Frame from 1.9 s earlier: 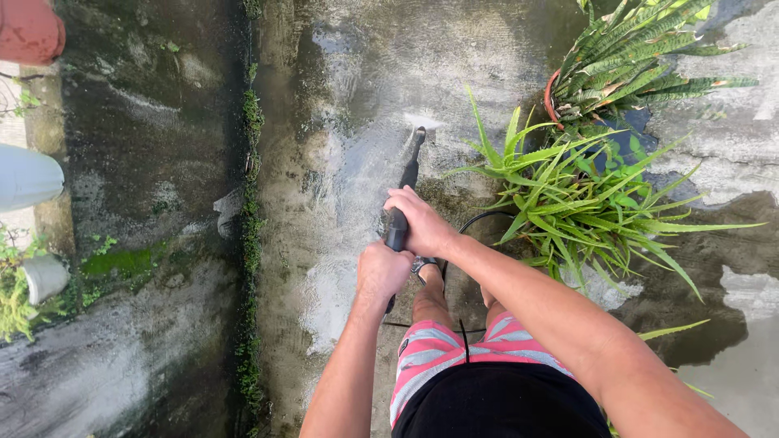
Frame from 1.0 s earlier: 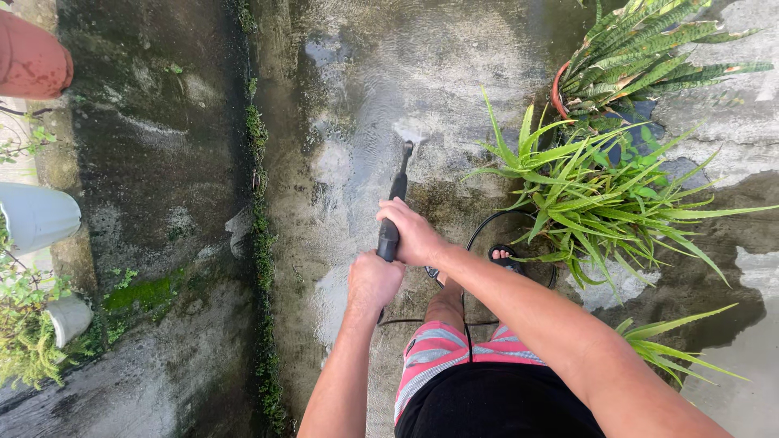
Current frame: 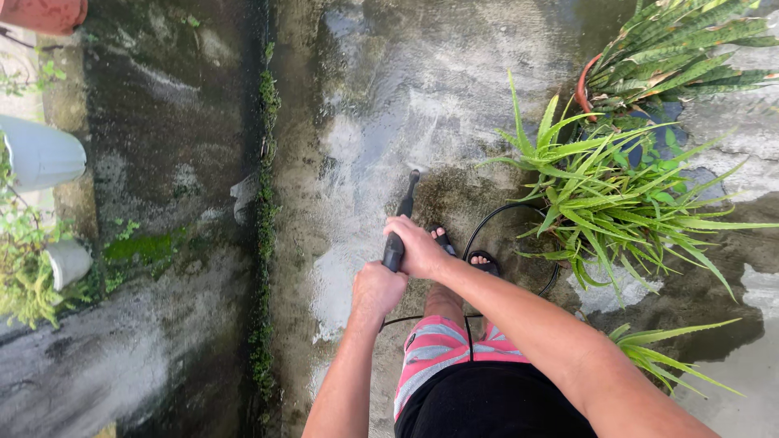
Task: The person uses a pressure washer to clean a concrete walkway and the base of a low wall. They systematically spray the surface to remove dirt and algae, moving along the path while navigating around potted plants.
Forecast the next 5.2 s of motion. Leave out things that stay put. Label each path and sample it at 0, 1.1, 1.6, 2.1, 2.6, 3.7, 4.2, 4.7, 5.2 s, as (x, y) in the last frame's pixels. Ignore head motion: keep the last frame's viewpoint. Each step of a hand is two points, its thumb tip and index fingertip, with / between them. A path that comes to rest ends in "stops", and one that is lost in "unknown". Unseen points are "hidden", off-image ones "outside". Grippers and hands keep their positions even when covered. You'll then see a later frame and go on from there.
black pressure washer spray gun: (403, 213) (473, 298) (457, 362) (455, 417) (456, 400) (410, 363) (397, 319) (387, 277) (387, 225)
left hand: (399, 275)/(388, 275) (476, 389)/(469, 378) outside outside outside outside/(436, 434) (423, 400)/(417, 392) (404, 358)/(400, 349) (389, 295)/(383, 296)
right hand: (390, 256)/(387, 232) (479, 345)/(457, 330) (485, 399)/(458, 395) (495, 435)/outside (495, 410)/(466, 413) (445, 387)/(419, 392) (428, 352)/(402, 352) (414, 320)/(390, 316) (404, 274)/(379, 261)

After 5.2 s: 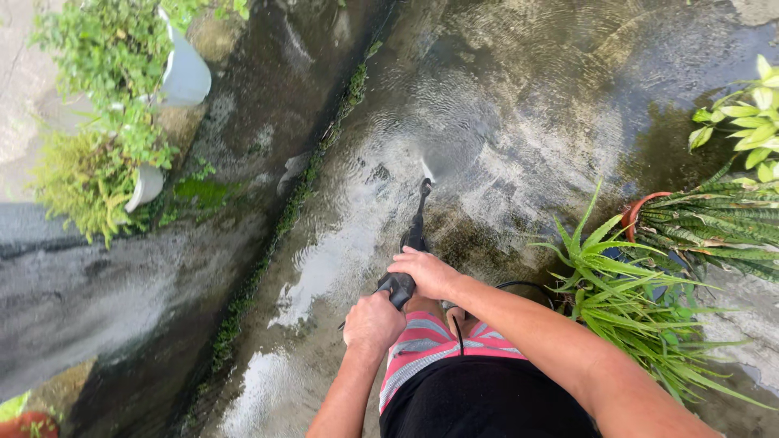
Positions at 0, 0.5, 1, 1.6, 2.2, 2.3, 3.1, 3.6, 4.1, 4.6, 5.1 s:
black pressure washer spray gun: (414, 240) (444, 202) (368, 251) (376, 219) (389, 207) (374, 224) (355, 225) (296, 322) (304, 287) (328, 220) (377, 146)
left hand: (398, 304)/(389, 303) (417, 268)/(408, 263) (344, 326)/(334, 316) (364, 288)/(358, 281) (382, 280)/(378, 273) (373, 301)/(366, 296) (353, 301)/(348, 290) (310, 394)/(304, 398) (307, 363)/(299, 360) (320, 288)/(313, 286) (366, 204)/(358, 204)
right hand: (409, 289)/(391, 269) (429, 252)/(414, 232) (364, 302)/(345, 294) (385, 264)/(360, 259) (402, 257)/(373, 257) (394, 282)/(365, 277) (380, 272)/(353, 272) (328, 364)/(306, 374) (331, 328)/(300, 336) (352, 265)/(318, 265) (393, 193)/(358, 187)

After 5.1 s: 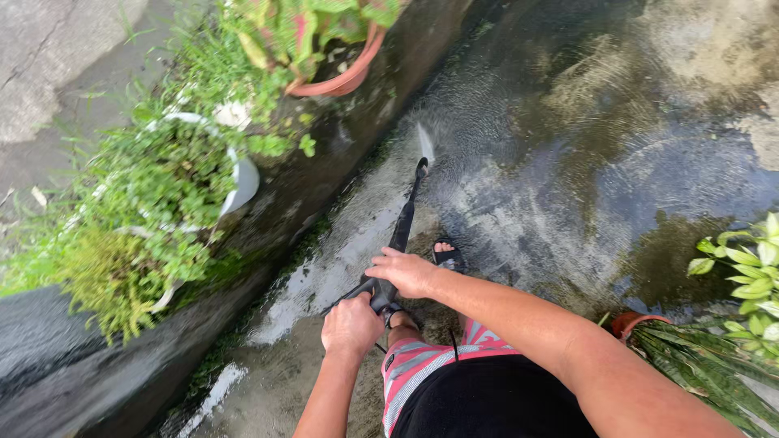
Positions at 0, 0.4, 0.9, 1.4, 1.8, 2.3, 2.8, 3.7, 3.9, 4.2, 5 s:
black pressure washer spray gun: (398, 241) (387, 248) (357, 291) (368, 311) (403, 284) (472, 253) (372, 318) (458, 298) (503, 274) (528, 264) (415, 398)
left hand: (377, 313)/(369, 306) (374, 331)/(362, 323) (355, 374)/(343, 369) (358, 394)/(347, 388) (387, 363)/(378, 345) (443, 325)/(435, 310) (364, 411)/(350, 400) (456, 376)/(443, 367) (503, 347)/(486, 340) (524, 342)/(512, 330) outside
right hand: (403, 286)/(369, 272) (386, 297)/(359, 289) (368, 335)/(338, 337) (375, 357)/(342, 355) (400, 328)/(373, 322) (467, 307)/(440, 282) (374, 367)/(345, 361) (458, 344)/(428, 334) (499, 320)/(469, 307) (524, 309)/(493, 296) (435, 436)/outside

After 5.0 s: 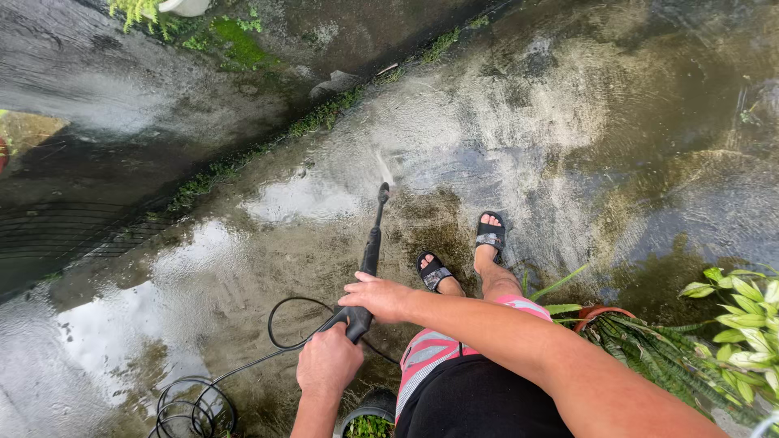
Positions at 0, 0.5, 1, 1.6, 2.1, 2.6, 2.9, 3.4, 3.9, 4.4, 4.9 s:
black pressure washer spray gun: (369, 264) (431, 248) (432, 239) (450, 220) (462, 209) (494, 199) (520, 188) (402, 207) (376, 202) (417, 195) (445, 188)
left hand: (357, 343)/(345, 336) (393, 311)/(392, 305) (397, 301)/(396, 294) (422, 277)/(420, 274) (435, 267)/(434, 263) (468, 250)/(463, 249) (482, 246)/(478, 240) (376, 264)/(375, 262) (345, 261)/(348, 257) (373, 248)/(375, 242) (398, 236)/(398, 232)
right hand: (373, 310)/(341, 303) (418, 294)/(395, 273) (419, 284)/(396, 267) (440, 267)/(416, 252) (446, 260)/(425, 244) (477, 247)/(455, 229) (500, 241)/(476, 214) (396, 255)/(371, 241) (381, 251)/(352, 236) (405, 243)/(382, 221) (422, 240)/(405, 215)

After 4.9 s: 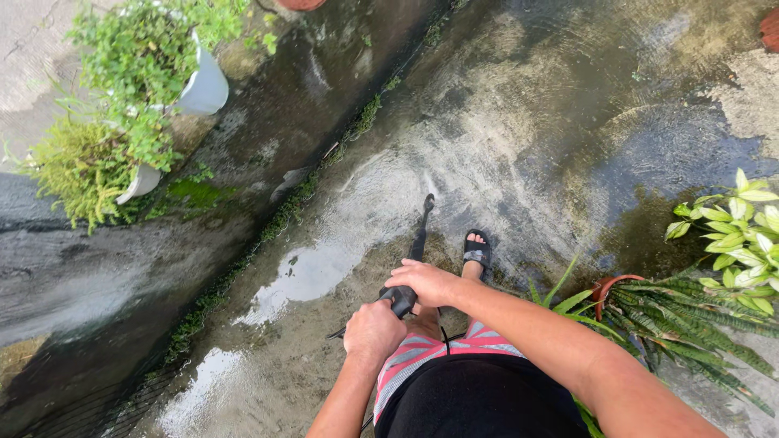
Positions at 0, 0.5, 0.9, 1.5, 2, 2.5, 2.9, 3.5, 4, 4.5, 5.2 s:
black pressure washer spray gun: (416, 252) (431, 223) (381, 218) (398, 148) (394, 156) (401, 159) (420, 161) (393, 166) (403, 143) (436, 118) (370, 131)
left hand: (393, 318)/(391, 312) (412, 288)/(400, 286) (371, 283)/(360, 281) (366, 199)/(357, 196) (361, 206)/(352, 203) (372, 212)/(361, 209) (402, 206)/(391, 206) (392, 216)/(379, 219) (398, 190)/(384, 190) (424, 161)/(413, 163) (364, 177)/(352, 181)
right hand: (415, 305)/(390, 289) (428, 271)/(401, 263) (380, 267)/(354, 263) (392, 202)/(365, 183) (383, 204)/(358, 190) (386, 209)/(366, 200) (411, 209)/(386, 203) (393, 218)/(368, 214) (403, 193)/(377, 190) (435, 168)/(408, 165) (378, 184)/(347, 177)

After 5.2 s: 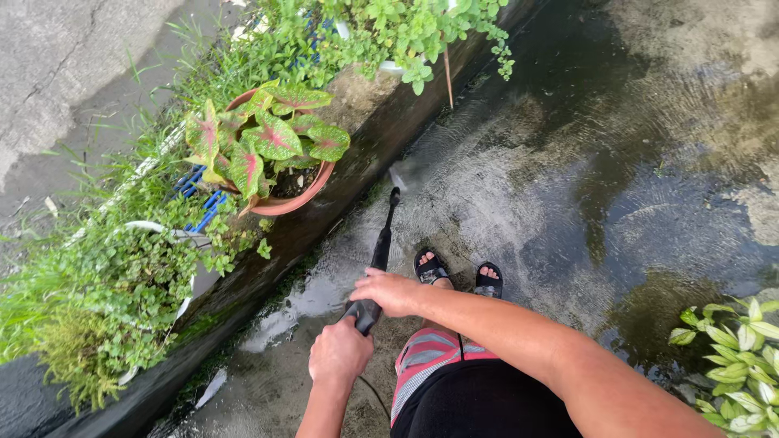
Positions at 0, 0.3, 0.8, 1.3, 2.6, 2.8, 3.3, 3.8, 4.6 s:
black pressure washer spray gun: (379, 260) (416, 217) (478, 172) (468, 164) (530, 172) (521, 185) (443, 212) (442, 187) (422, 175)
left hand: (367, 335)/(355, 331) (397, 284)/(389, 278) (456, 229)/(444, 225) (454, 232)/(434, 226) (504, 224)/(490, 216) (490, 241)/(476, 232) (425, 274)/(412, 268) (416, 249)/(405, 240) (402, 229)/(389, 226)
right hand: (385, 307)/(354, 299) (419, 269)/(386, 252) (463, 235)/(438, 204) (454, 226)/(426, 203) (504, 217)/(481, 199) (487, 229)/(472, 221) (422, 259)/(400, 251) (421, 233)/(406, 226) (398, 229)/(386, 216)

